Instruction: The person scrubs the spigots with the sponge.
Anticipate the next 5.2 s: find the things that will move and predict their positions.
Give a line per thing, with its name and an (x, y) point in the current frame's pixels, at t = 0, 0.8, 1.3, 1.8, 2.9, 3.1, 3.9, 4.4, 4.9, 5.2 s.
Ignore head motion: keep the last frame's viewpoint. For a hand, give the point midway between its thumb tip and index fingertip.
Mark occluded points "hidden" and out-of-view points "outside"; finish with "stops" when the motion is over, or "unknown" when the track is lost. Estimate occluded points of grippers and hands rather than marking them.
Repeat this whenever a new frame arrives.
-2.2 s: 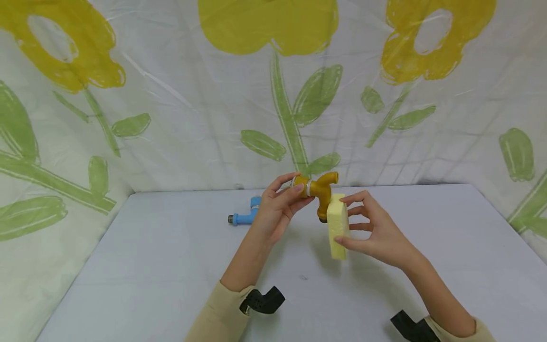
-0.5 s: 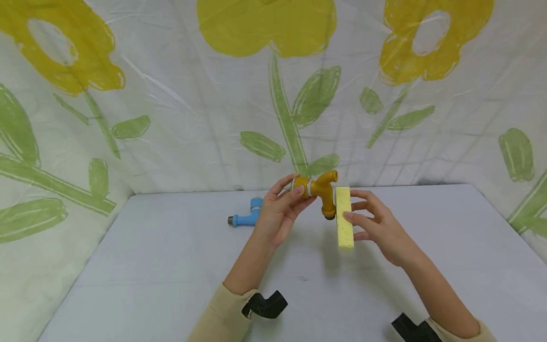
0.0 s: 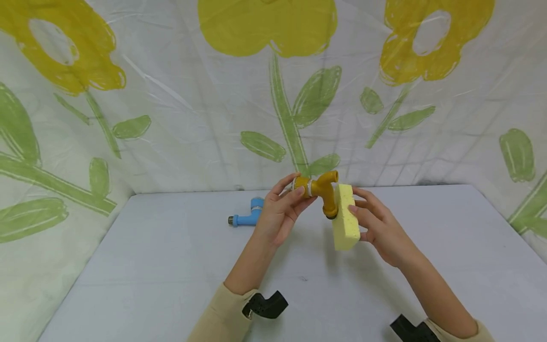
yellow spigot: (323, 188) (325, 194) (324, 202) (325, 212) (329, 217) (330, 218) (330, 220) (331, 220) (329, 213) (333, 220)
yellow sponge: (345, 217) (345, 217) (341, 218) (341, 215) (346, 207) (347, 207) (348, 205) (351, 204) (348, 202) (355, 199)
left hand: (297, 183) (300, 184) (300, 189) (313, 191) (322, 200) (322, 201) (324, 203) (324, 203) (326, 203) (329, 206)
right hand: (347, 196) (342, 198) (337, 202) (338, 200) (348, 194) (349, 193) (351, 193) (352, 192) (352, 193) (358, 191)

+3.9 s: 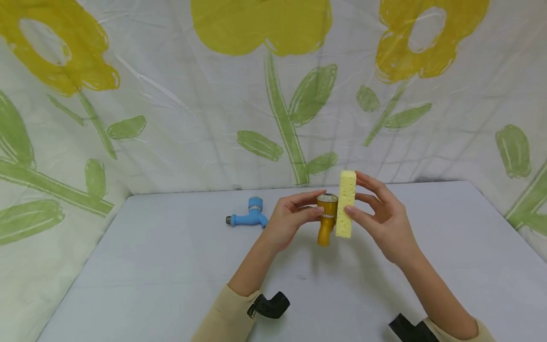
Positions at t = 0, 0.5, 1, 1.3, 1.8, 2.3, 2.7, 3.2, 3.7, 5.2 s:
yellow spigot: (327, 219) (328, 219) (327, 211) (330, 219) (331, 219) (331, 219) (327, 219) (328, 216) (322, 208) (321, 213)
yellow sponge: (345, 203) (348, 202) (345, 201) (352, 197) (355, 196) (357, 196) (358, 195) (360, 194) (356, 195) (363, 209)
right hand: (348, 192) (349, 190) (349, 192) (355, 189) (359, 186) (361, 185) (364, 184) (367, 182) (364, 182) (360, 187)

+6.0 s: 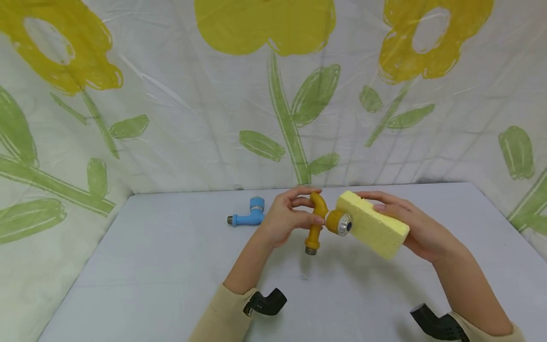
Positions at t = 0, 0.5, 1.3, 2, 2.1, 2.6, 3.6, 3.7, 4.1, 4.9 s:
yellow spigot: (320, 217) (319, 219) (316, 219) (312, 215) (312, 214) (313, 214) (311, 210) (311, 210) (317, 214) (316, 209)
yellow sponge: (373, 224) (369, 229) (365, 232) (360, 215) (358, 214) stops
left hand: (319, 206) (320, 208) (319, 209) (315, 203) (314, 202) (308, 202) (303, 197) (304, 197) (311, 201) (308, 197)
right hand: (360, 201) (356, 211) (351, 225) (345, 224) (344, 224) (343, 225) (342, 225) (339, 223) (346, 208) (356, 200)

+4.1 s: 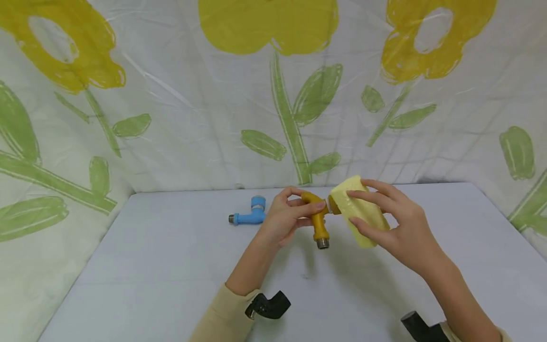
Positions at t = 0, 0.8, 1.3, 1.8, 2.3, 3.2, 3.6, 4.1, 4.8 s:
yellow spigot: (318, 213) (318, 208) (319, 213) (319, 211) (318, 207) (317, 206) (316, 208) (311, 205) (322, 196)
yellow sponge: (359, 211) (357, 211) (358, 209) (362, 209) (356, 204) (363, 202) (367, 200) (370, 198) (375, 198)
right hand: (347, 207) (358, 199) (346, 207) (362, 199) (348, 212) (359, 197) (362, 196) (366, 193) (369, 189)

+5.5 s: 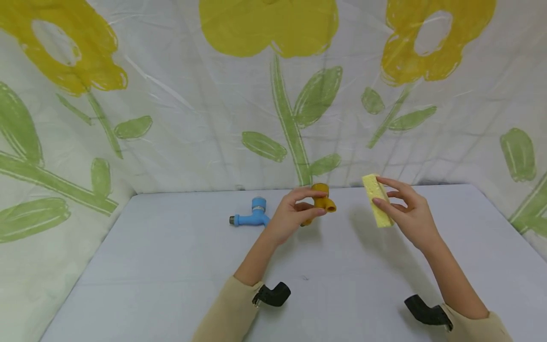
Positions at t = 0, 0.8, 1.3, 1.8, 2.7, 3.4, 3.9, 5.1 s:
yellow spigot: (320, 201) (322, 213) (321, 216) (323, 219) (314, 222) stops
yellow sponge: (378, 200) (379, 204) (379, 206) (378, 208) (362, 212) (347, 208) (336, 206) (331, 211)
left hand: (321, 203) (318, 205) (320, 210) (319, 208) (268, 202) (239, 212) (242, 220) (243, 218)
right hand: (372, 190) (375, 192) (375, 194) (372, 195) (356, 200) (340, 198) (330, 196) (324, 201)

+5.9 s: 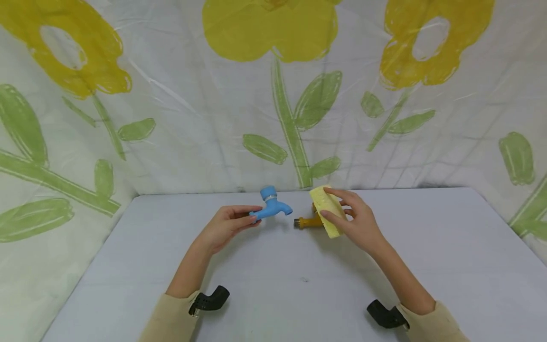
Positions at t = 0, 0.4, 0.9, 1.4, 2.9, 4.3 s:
blue spigot: (271, 206) (281, 200) (288, 198) (290, 200) (295, 201) (301, 208)
yellow sponge: (328, 211) (324, 209) (317, 206) (315, 207) (319, 204) (322, 202)
left hand: (254, 214) (264, 210) (273, 207) (278, 208) (284, 211) (291, 218)
right hand: (320, 201) (314, 201) (306, 202) (306, 204) (306, 210) (312, 203)

